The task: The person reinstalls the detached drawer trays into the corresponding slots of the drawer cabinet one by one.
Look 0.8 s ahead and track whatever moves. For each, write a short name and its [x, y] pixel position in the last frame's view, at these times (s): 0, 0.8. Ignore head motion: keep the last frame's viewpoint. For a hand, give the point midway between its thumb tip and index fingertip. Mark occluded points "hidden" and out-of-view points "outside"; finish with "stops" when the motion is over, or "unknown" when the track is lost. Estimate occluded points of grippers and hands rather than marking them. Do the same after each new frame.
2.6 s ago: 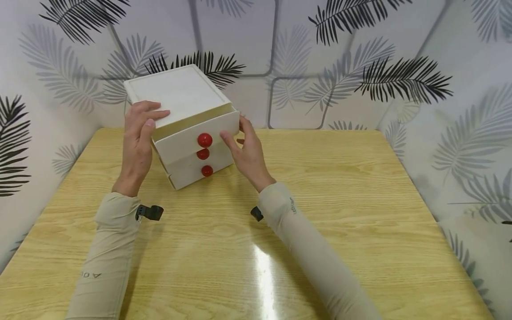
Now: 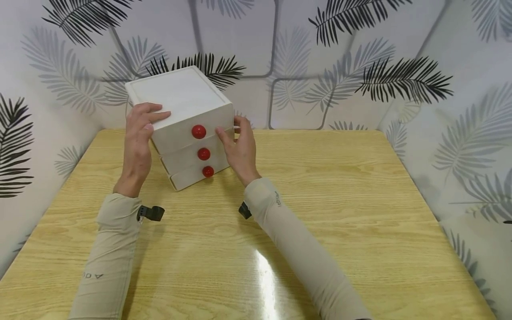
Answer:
right hand: [228, 126] [239, 142]

